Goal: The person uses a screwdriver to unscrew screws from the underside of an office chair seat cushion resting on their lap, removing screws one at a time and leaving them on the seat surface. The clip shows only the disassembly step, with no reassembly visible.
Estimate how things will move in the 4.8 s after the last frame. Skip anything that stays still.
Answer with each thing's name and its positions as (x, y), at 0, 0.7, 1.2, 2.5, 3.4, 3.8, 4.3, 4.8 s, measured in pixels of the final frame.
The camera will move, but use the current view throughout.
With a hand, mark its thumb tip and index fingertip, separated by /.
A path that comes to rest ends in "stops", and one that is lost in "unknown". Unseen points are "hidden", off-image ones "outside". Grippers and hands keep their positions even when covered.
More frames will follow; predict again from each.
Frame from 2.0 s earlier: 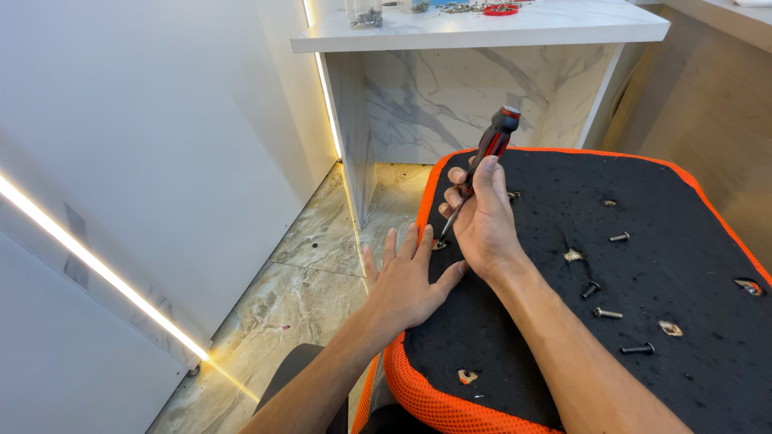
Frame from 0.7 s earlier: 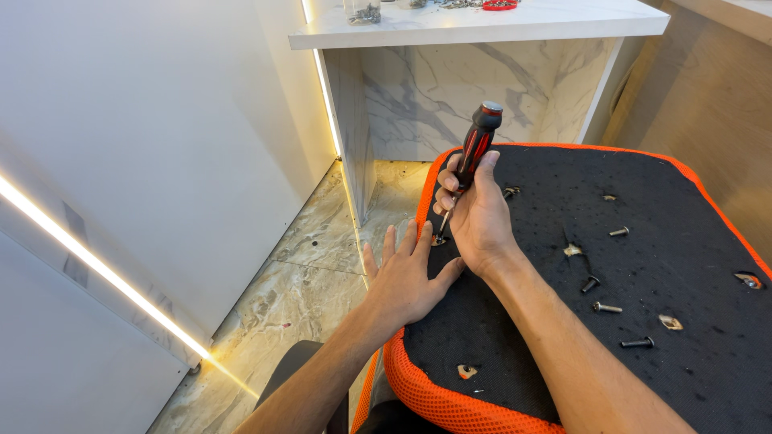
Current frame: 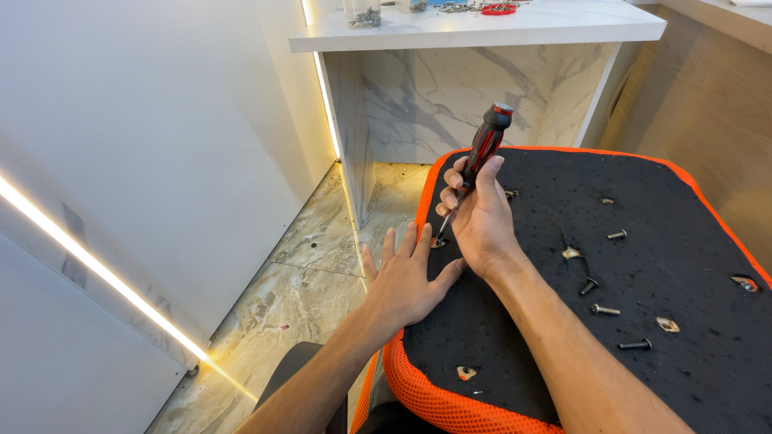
right hand: (503, 152)/(459, 168) (488, 155)/(457, 166) (489, 154)/(463, 173) (498, 155)/(472, 165) (514, 148)/(468, 166) (510, 146)/(463, 169) (521, 153)/(469, 169) (503, 149)/(462, 163)

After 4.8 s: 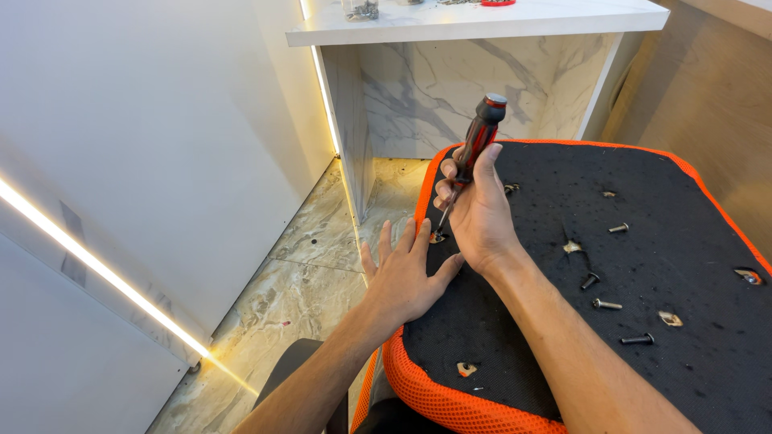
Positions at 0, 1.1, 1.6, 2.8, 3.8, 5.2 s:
red and black screwdriver: (475, 145) (492, 148) stops
right hand: (502, 143)/(460, 158) (521, 142)/(473, 160) (521, 144)/(473, 161) (513, 143)/(465, 162) (514, 145)/(477, 161) (518, 145)/(473, 161)

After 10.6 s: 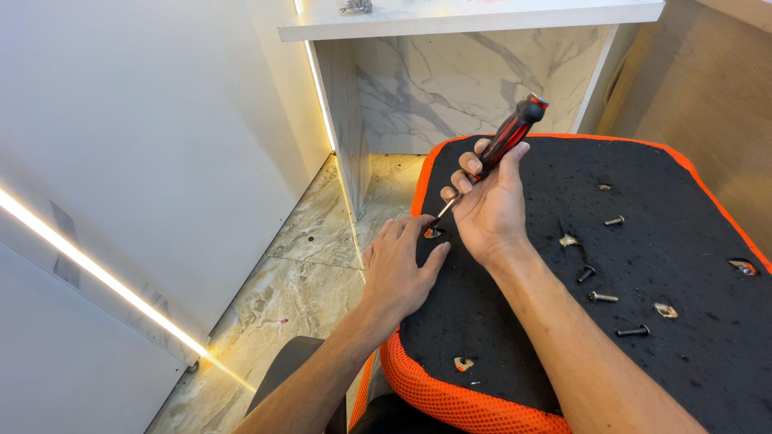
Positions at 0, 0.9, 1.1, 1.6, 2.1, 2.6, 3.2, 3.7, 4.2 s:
red and black screwdriver: (499, 143) (492, 142) (486, 138) (490, 141) (483, 137) (492, 143) (488, 136) (478, 136) (496, 138)
left hand: (445, 249)/(429, 218) (445, 249)/(426, 222) (444, 249)/(425, 223) (445, 249)/(427, 233) (444, 249)/(425, 232) (443, 250)/(439, 240) (434, 243)/(418, 215) (431, 240)/(423, 216) (437, 242)/(429, 216)
right hand: (529, 137)/(481, 149) (523, 135)/(472, 151) (519, 136)/(471, 155) (520, 131)/(467, 157) (516, 138)/(469, 157) (524, 131)/(471, 156) (520, 133)/(475, 153) (512, 132)/(461, 150) (524, 130)/(475, 150)

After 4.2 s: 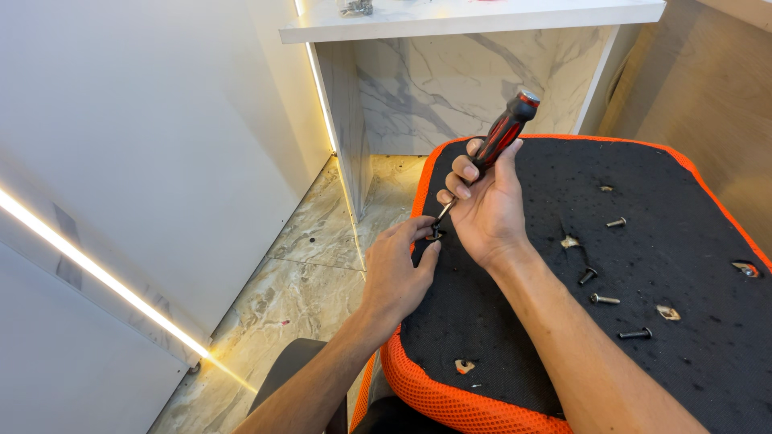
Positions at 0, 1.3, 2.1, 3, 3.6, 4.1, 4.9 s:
red and black screwdriver: (496, 140) (479, 138) (483, 136) (481, 135) (490, 139) (485, 138) (484, 136)
right hand: (524, 132)/(475, 152) (514, 132)/(464, 152) (509, 131)/(463, 149) (503, 137)/(470, 151) (518, 130)/(466, 153) stops

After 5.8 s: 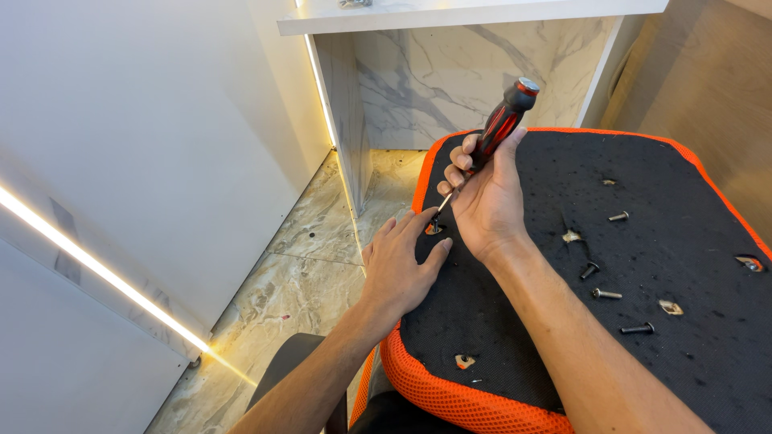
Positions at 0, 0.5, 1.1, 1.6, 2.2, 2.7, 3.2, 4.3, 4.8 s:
left hand: (448, 246)/(431, 211) (448, 246)/(433, 211) (448, 246)/(433, 211) (448, 245)/(429, 219) (448, 245)/(430, 222) (447, 244)/(431, 226) (446, 246)/(430, 226) (446, 244)/(434, 208) (447, 234)/(436, 205)

